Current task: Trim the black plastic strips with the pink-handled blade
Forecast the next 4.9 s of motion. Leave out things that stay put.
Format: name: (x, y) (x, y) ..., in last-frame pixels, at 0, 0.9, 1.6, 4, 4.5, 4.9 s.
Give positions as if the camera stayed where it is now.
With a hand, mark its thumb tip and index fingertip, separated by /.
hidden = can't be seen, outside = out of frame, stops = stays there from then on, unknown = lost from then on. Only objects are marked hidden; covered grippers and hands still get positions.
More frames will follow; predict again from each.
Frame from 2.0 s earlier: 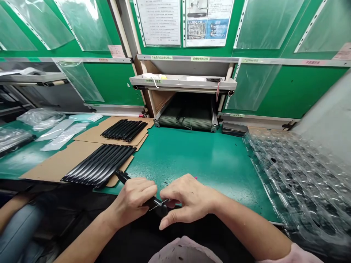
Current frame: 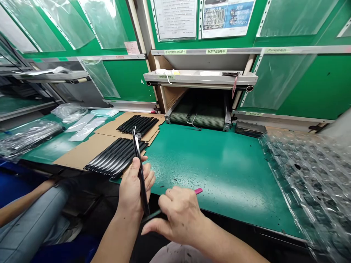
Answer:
pink-handled blade: (173, 205) (178, 204) (179, 195) (192, 155) (191, 156) (218, 150)
right hand: (137, 243)/(166, 217) (143, 232)/(170, 216) (164, 201)/(164, 202) (186, 149)/(179, 147) (181, 153)/(180, 150) (206, 140)/(203, 150)

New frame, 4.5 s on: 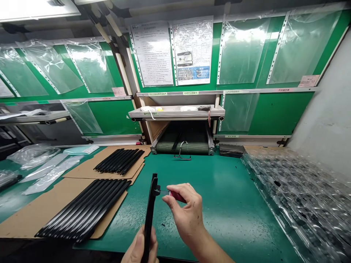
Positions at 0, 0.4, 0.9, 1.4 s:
black plastic strip: hidden hidden (84, 231) (86, 245)
pink-handled blade: (177, 195) (202, 184) outside outside
right hand: (166, 194)/(166, 190) (189, 175)/(189, 186) outside outside

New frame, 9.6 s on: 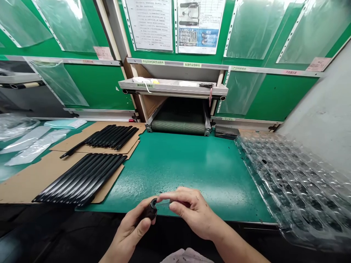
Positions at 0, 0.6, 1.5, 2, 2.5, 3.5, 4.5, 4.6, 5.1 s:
black plastic strip: (149, 213) (150, 218) (152, 214) (138, 209) (148, 203) (133, 180) (139, 186) (137, 186) (132, 188)
pink-handled blade: (178, 202) (181, 207) (179, 205) (177, 204) (182, 198) (167, 211) (172, 215) (172, 218) (165, 242)
left hand: (148, 218)/(156, 201) (151, 222)/(159, 205) (158, 217)/(155, 201) (151, 205)/(148, 195) (162, 206)/(164, 193) (144, 167)/(139, 167) (155, 182)/(150, 175) (153, 182)/(147, 176) (145, 182)/(140, 175)
right hand: (169, 207)/(159, 199) (168, 214)/(157, 205) (166, 206)/(154, 201) (168, 205)/(155, 196) (165, 206)/(163, 183) (152, 215)/(153, 214) (140, 262)/(165, 227) (140, 261)/(165, 229) outside/(161, 255)

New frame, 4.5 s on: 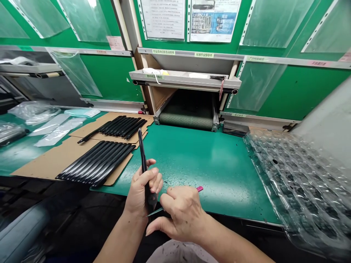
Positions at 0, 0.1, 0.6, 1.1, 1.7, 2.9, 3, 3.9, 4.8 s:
black plastic strip: (145, 172) (144, 172) (139, 173) (149, 175) (138, 170) (139, 172) (142, 174) (149, 178) (164, 185)
pink-handled blade: (175, 202) (175, 205) (168, 226) (172, 199) (171, 193) (171, 194) (173, 192) (177, 196) (193, 144)
left hand: (160, 170)/(155, 163) (159, 170)/(153, 163) (151, 169)/(146, 162) (146, 157)/(155, 169) (150, 163)/(146, 179) (135, 159)/(148, 166) (137, 158)/(151, 167) (149, 161)/(155, 173) (168, 183)/(167, 200)
right hand: (144, 240)/(168, 213) (144, 239)/(168, 214) outside/(164, 237) (160, 205)/(161, 199) (155, 199)/(166, 207) (161, 194)/(166, 197) (149, 210)/(162, 200) (164, 198)/(164, 192) (191, 138)/(183, 149)

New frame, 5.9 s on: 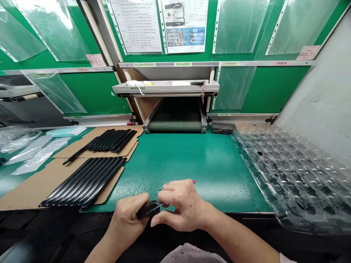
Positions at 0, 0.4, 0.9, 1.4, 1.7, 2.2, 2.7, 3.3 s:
black plastic strip: (141, 211) (146, 206) (133, 203) (129, 199) (139, 177) (121, 183) (117, 190) (124, 187)
pink-handled blade: (171, 197) (173, 192) (170, 197) (169, 196) (166, 198) (147, 217) (146, 222) (157, 200)
left hand: (151, 209)/(141, 218) (159, 207)/(157, 204) (148, 194)/(141, 209) (146, 195)/(140, 208) (143, 171)/(136, 161) (116, 170)/(125, 170) (112, 175)/(122, 177) (120, 173)/(129, 177)
right hand: (148, 224)/(172, 210) (147, 202)/(166, 202) (147, 228)/(170, 208) (148, 225)/(164, 206) (148, 209)/(160, 208) (132, 223)/(143, 224) (117, 249)/(143, 234) (144, 208)/(144, 203)

